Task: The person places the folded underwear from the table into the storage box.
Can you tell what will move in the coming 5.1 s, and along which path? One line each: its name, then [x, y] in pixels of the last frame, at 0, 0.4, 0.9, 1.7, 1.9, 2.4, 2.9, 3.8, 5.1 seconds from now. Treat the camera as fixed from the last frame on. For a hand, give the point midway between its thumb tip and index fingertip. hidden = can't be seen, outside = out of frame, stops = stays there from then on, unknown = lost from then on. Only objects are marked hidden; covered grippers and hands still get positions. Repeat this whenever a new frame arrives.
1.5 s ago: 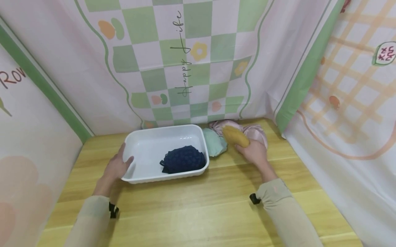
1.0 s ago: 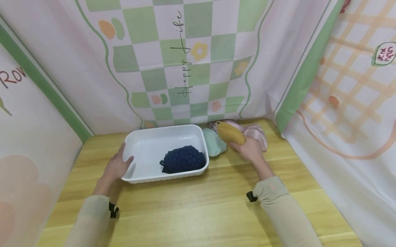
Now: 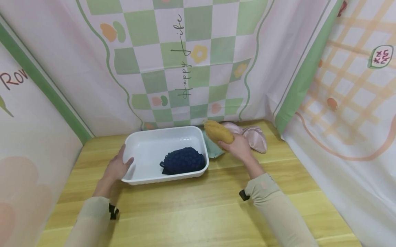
mustard yellow folded underwear: [218, 132] [213, 133] [205, 133] [192, 134] [189, 134] [185, 136] [182, 137] [183, 142] [183, 142]
right hand: [230, 141] [226, 141] [219, 140] [207, 140] [205, 140] [201, 140] [199, 139] [200, 137] [206, 129]

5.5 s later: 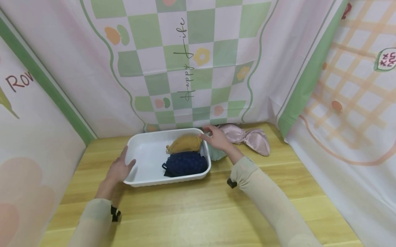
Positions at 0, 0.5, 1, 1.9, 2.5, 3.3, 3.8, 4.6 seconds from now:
mint green folded underwear: [217, 152] [217, 152] [217, 152] [217, 152] [215, 145] [211, 144] [212, 143] [215, 142]
right hand: [209, 131] [212, 132] [218, 132] [224, 135] [223, 141] [222, 147] [226, 148] [227, 144]

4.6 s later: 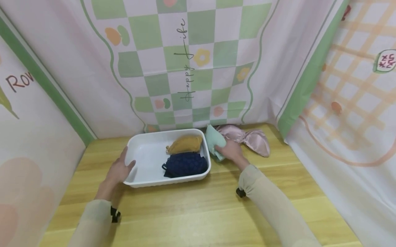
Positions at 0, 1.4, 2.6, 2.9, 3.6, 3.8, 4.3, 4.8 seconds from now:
mint green folded underwear: [215, 142] [218, 133] [209, 128] [204, 127] [191, 129] [187, 129] [180, 131] [181, 141]
right hand: [226, 145] [229, 140] [221, 133] [215, 132] [203, 131] [200, 130] [195, 133] [196, 139]

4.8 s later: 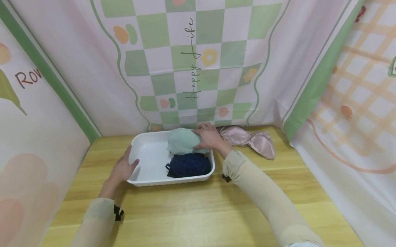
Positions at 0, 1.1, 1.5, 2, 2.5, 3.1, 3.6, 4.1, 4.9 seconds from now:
right hand: [200, 139] [208, 131] [209, 132] [210, 132] [212, 131] [214, 131] [219, 130] [224, 130] [231, 129]

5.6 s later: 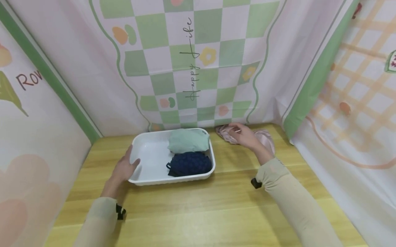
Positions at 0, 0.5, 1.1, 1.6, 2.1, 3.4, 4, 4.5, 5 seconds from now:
right hand: [237, 128] [242, 128] [246, 129] [250, 128] [254, 129] [263, 130] [267, 131] [269, 133] [271, 135]

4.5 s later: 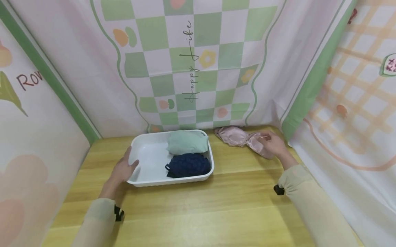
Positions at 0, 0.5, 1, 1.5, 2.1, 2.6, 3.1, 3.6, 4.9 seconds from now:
pink satin folded underwear: [260, 144] [260, 144] [260, 144] [259, 142] [259, 142] [260, 143] [262, 143] [263, 141] [255, 135]
right hand: [268, 135] [269, 137] [273, 139] [272, 143] [271, 148] [273, 150] [274, 151] [275, 149] [267, 144]

